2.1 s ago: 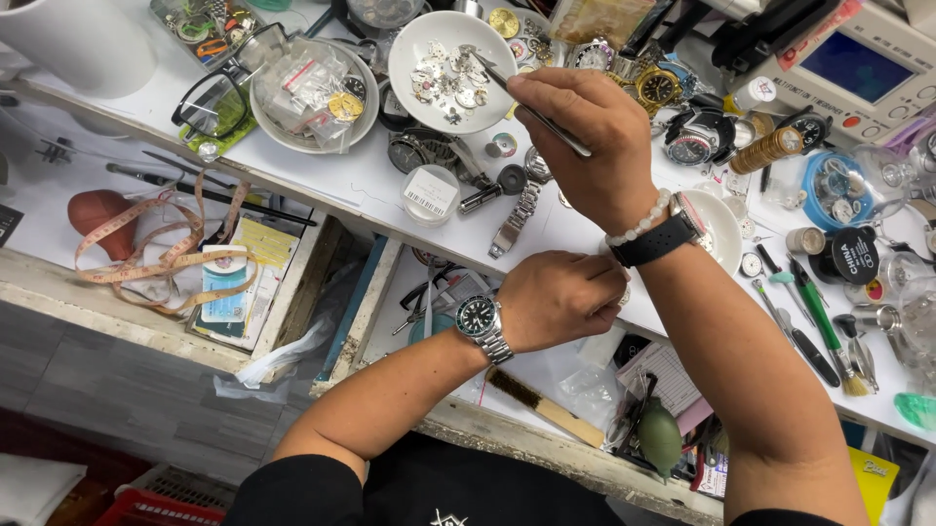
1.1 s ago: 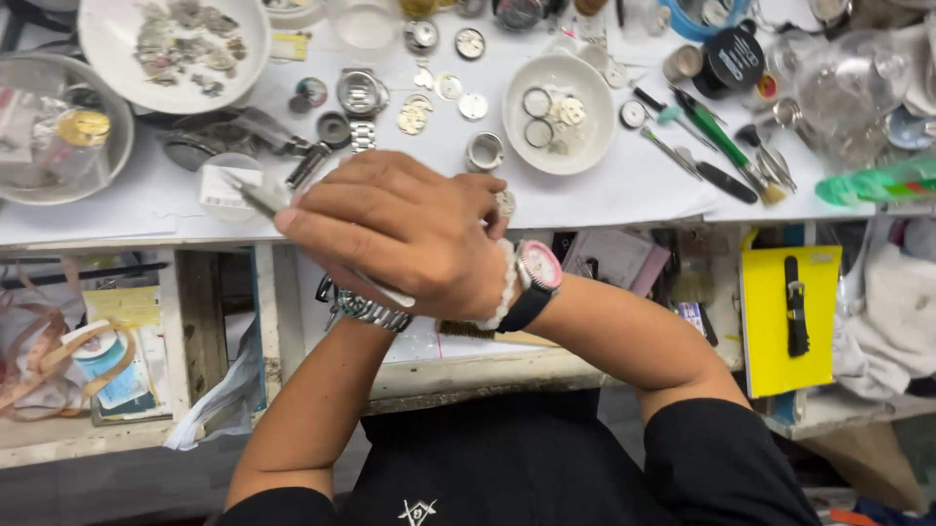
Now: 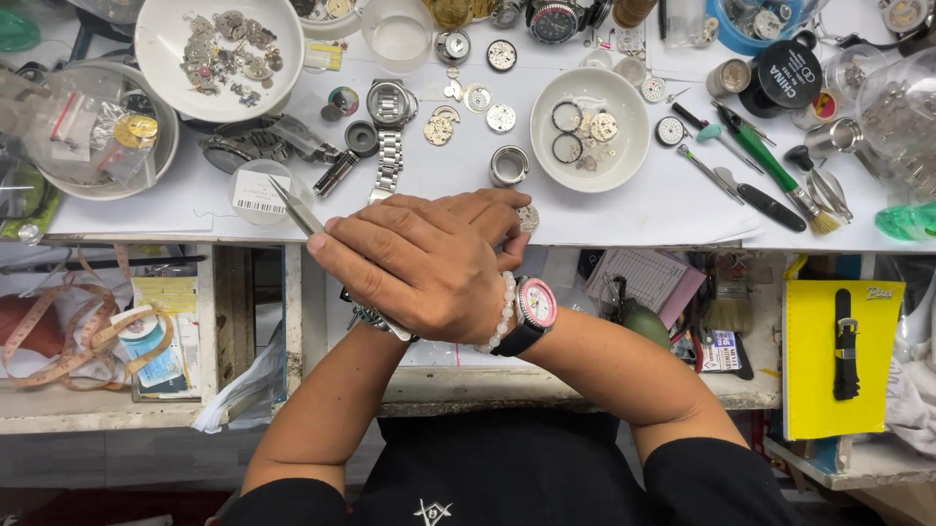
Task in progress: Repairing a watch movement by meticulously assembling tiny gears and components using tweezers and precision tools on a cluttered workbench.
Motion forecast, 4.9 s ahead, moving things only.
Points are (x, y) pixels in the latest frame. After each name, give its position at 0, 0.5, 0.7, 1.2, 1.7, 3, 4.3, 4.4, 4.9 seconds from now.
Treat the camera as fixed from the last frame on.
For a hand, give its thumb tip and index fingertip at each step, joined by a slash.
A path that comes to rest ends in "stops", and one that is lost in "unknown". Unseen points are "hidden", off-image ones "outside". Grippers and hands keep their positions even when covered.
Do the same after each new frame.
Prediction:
metal tweezers: (314, 231) (307, 222) (306, 223) (347, 97) (303, 102) (260, 96) (287, 93) (284, 97) (279, 96)
left hand: (368, 209)/(359, 212) (509, 265)/(526, 214) (515, 269)/(525, 224) (505, 229)/(493, 239) (504, 226)/(496, 221) stops
right hand: (340, 259)/(316, 244) (337, 248)/(312, 236) (333, 245)/(314, 240) (331, 103)/(312, 70) (292, 111)/(263, 88) (265, 106)/(243, 94) (287, 104)/(256, 91) (283, 110)/(257, 98) (283, 108)/(256, 90)

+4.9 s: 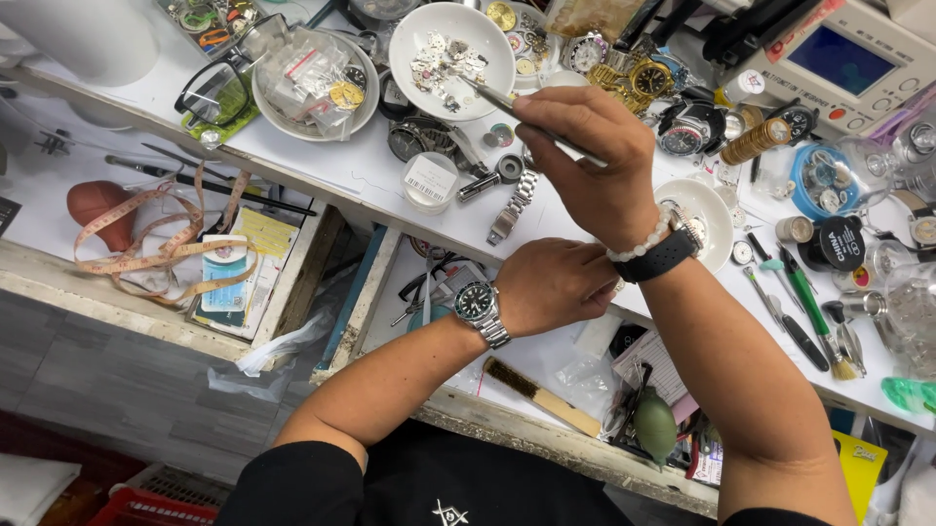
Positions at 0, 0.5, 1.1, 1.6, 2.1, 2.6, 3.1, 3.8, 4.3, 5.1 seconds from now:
metal tweezers: (526, 120) (739, 229) (707, 334) (708, 334) (762, 350) (755, 280) (680, 357) (690, 338) (758, 299) (807, 325)
round silver watch movement: hidden (612, 278) (608, 272) (607, 273) (608, 273) (611, 274) (616, 274) (647, 265) (703, 229) (700, 250)
tiny metal watch part: hidden (640, 178) (654, 268) (653, 269) (684, 251) (724, 228) hidden hidden hidden hidden
left hand: (603, 277)/(606, 276) (623, 279)/(607, 294) (635, 284)/(620, 290) (638, 282)/(622, 288) (637, 284)/(622, 288) (638, 283)/(624, 288) (642, 278)/(624, 285) (639, 284)/(616, 280) (637, 291)/(599, 293) (641, 289)/(596, 291)
right hand: (517, 128)/(519, 109) (745, 235)/(740, 220) (716, 344)/(710, 327) (713, 340)/(708, 327) (759, 346)/(761, 333) (739, 276)/(761, 264) (664, 353)/(681, 347) (683, 354)/(691, 349) (751, 298)/(753, 291) (794, 316)/(811, 311)

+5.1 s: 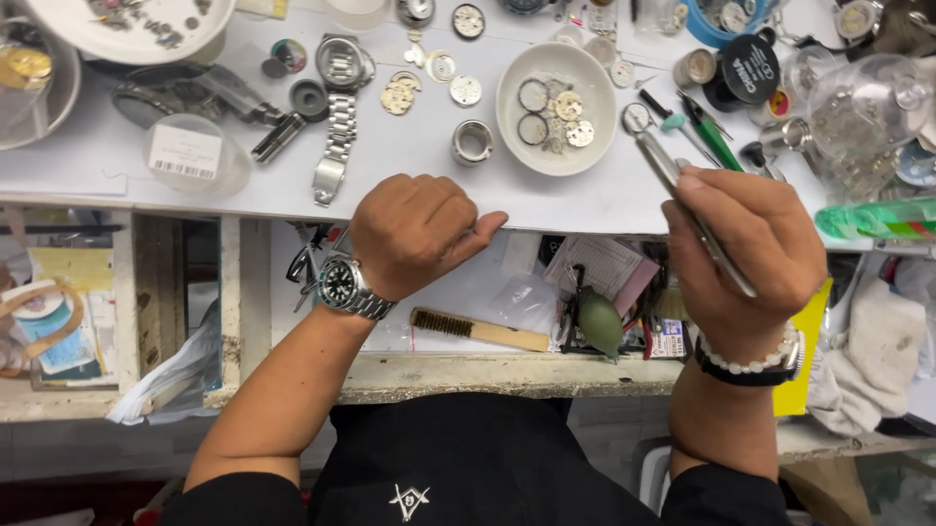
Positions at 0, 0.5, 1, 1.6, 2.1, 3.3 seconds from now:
metal tweezers: (687, 205) (459, 142) (456, 121) (673, 139) (645, 147) (691, 171)
small metal bridge plate: (414, 56) (414, 56) (436, 70) (586, 80) (572, 82) hidden
left hand: (503, 210)/(456, 227) (491, 224)/(451, 233) (484, 217)/(450, 232) (499, 221)/(459, 232) (504, 223)/(459, 234) (504, 192)/(458, 141)
right hand: (673, 197)/(687, 187) (461, 140)/(450, 118) (468, 144)/(447, 118) (665, 138)/(674, 119) (640, 149)/(654, 129) (701, 176)/(670, 165)

